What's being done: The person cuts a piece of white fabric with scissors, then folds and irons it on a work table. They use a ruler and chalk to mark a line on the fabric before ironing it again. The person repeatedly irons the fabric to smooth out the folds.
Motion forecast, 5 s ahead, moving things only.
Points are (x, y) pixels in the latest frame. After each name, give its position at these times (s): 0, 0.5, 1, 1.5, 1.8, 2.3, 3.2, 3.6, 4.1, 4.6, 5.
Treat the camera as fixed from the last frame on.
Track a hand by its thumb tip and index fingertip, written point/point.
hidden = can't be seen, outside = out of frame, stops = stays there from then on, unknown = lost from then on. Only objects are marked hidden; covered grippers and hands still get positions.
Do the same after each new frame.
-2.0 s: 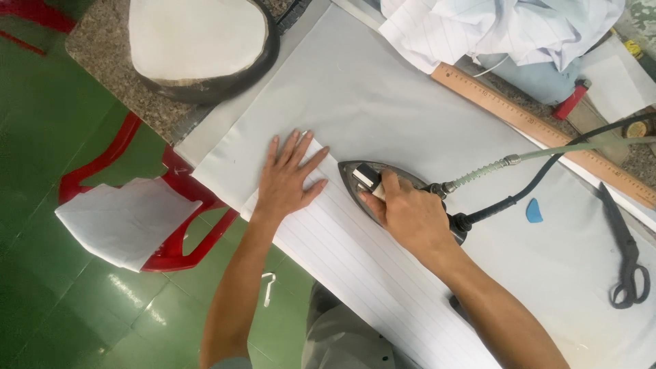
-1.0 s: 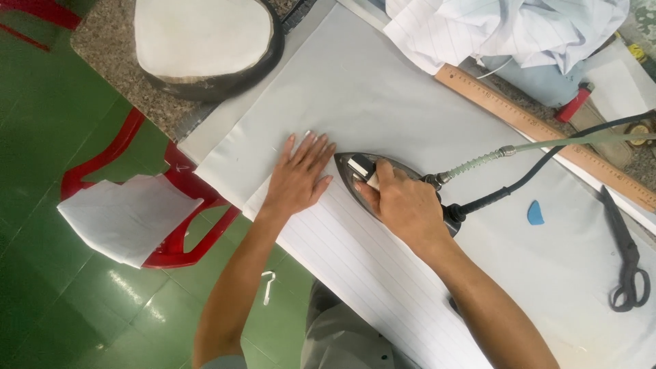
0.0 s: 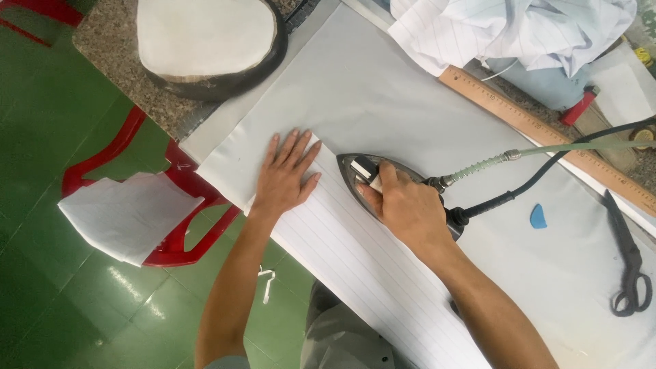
steam iron: (395, 191) (386, 180) (381, 177) (365, 163) (364, 160) (366, 168) (360, 163) (348, 140) (427, 162) (466, 302) outside
black rectangular block: (455, 307) (455, 307) (455, 307) (455, 307) hidden hidden hidden (392, 235) (328, 158) (371, 182) (474, 295)
left hand: (321, 172)/(322, 143) (321, 172)/(318, 139) (320, 171)/(317, 138) (316, 171)/(301, 131) (347, 211)/(310, 172) (394, 215)/(338, 196) (440, 274)/(428, 275) (404, 257)/(400, 256) (323, 183)/(347, 149) (359, 200)/(380, 167) (451, 302)/(484, 281)
right hand: (364, 187)/(386, 173) (351, 177)/(373, 159) (350, 176)/(372, 159) (332, 156)/(358, 152) (331, 154)/(354, 147) (329, 153)/(353, 147) (322, 146)/(347, 145) (310, 127)/(334, 120) (396, 144)/(415, 133) (428, 294)/(452, 277) outside

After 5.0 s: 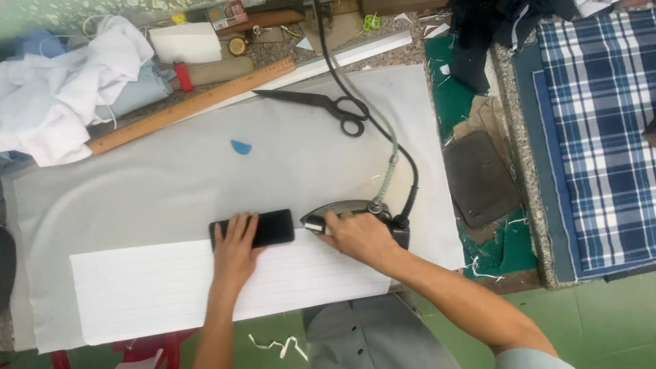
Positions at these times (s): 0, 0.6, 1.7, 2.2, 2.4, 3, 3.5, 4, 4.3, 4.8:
steam iron: (356, 225) (389, 154) (398, 193) (405, 216) (401, 214) (387, 211) (381, 172) stops
black rectangular block: (252, 231) (273, 196) (244, 163) (244, 163) (244, 163) (244, 163) (244, 163) (244, 163) (241, 163) (238, 178)
left hand: (263, 247)/(258, 214) (283, 212)/(273, 182) (360, 252)/(340, 231) (357, 247)/(342, 230) (355, 246)/(343, 229) (355, 248)/(340, 229) (350, 247)/(331, 229) (346, 245)/(325, 228) (260, 186)/(244, 163) (240, 198)/(240, 176)
right hand: (325, 240)/(337, 227) (363, 141)/(382, 138) (370, 199)/(382, 180) (392, 239)/(387, 217) (388, 237)/(385, 214) (371, 232)/(367, 211) (352, 173)/(364, 149) (403, 201)/(382, 170) (350, 220)/(342, 200) (319, 257)/(313, 244)

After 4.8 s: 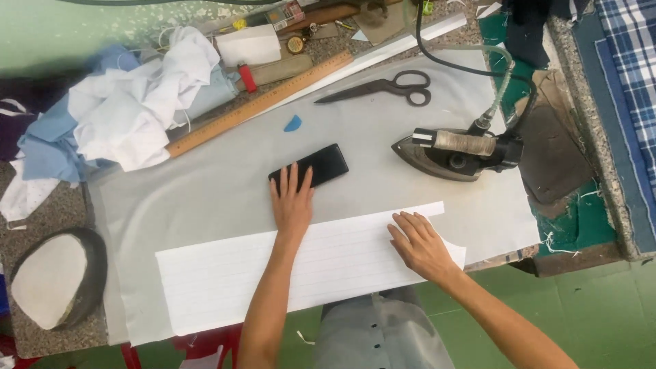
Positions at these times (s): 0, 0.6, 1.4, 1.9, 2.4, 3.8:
steam iron: (454, 153) (454, 153) (454, 153) (450, 154) (463, 177) (455, 155)
left hand: (311, 189)/(310, 169) (237, 257)/(230, 247) (166, 286)/(168, 277) (325, 253)/(322, 239) (446, 252)/(425, 229) (443, 243)/(420, 221)
right hand: (394, 240)/(389, 228) (367, 226)/(363, 216) (453, 231)/(447, 229) (443, 153)/(439, 129) (452, 179)/(451, 157) (452, 251)/(438, 227)

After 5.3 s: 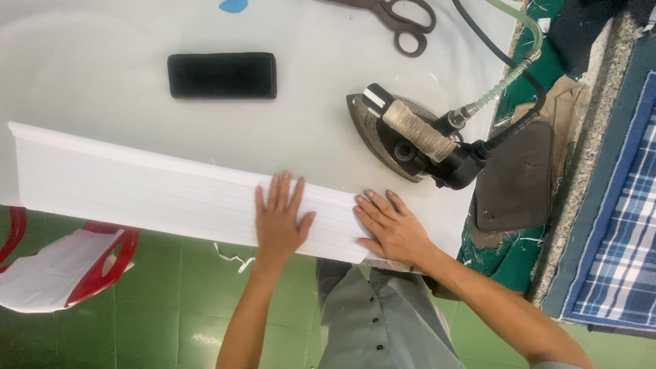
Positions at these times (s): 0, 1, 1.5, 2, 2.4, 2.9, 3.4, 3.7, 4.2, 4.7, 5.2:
steam iron: (412, 136) (412, 136) (410, 138) (416, 215) (404, 209) (403, 209) (399, 208) (398, 209) (388, 205) (338, 192) (336, 197)
left hand: (316, 211)/(303, 178) (356, 235)/(343, 199) (355, 235)/(342, 200) (354, 235)/(342, 200) (345, 231)/(334, 198) (311, 221)/(295, 190) (318, 219)/(302, 187) (319, 215)/(302, 182) (317, 215)/(301, 182) (242, 189)/(224, 161) (234, 216)/(204, 193)
right hand: (356, 240)/(353, 207) (363, 231)/(359, 209) (406, 160)/(411, 111) (397, 233)/(403, 202) (381, 231)/(391, 202) (383, 232)/(390, 202) (379, 229)/(384, 201) (379, 229)/(385, 202) (369, 227)/(374, 198) (313, 209)/(321, 183) (405, 232)/(347, 218)

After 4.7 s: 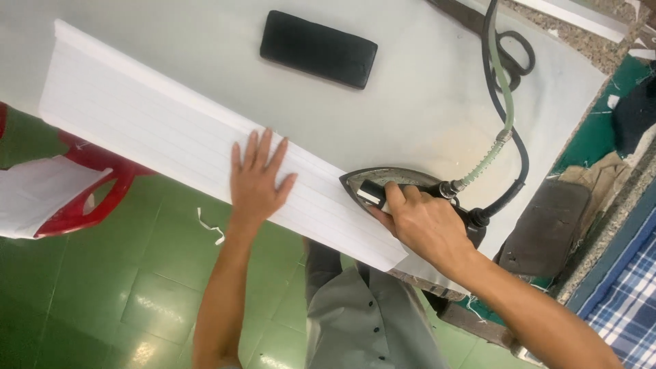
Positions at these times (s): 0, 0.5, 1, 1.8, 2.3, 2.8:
steam iron: (405, 202) (404, 206) (415, 202) (505, 187) (498, 182) (494, 184)
white striped fabric piece: (220, 154) (220, 154) (220, 154) (220, 154) (220, 154) (238, 166)
left hand: (296, 170)/(288, 136) (286, 195)/(264, 163) (326, 217)/(313, 185) (371, 233)/(367, 201) (370, 224)/(369, 194) (348, 208)/(356, 184)
right hand: (376, 211)/(391, 188) (459, 257)/(420, 231) (405, 204)/(410, 185) (488, 184)/(516, 165) (485, 171)/(510, 157) (485, 169)/(515, 160)

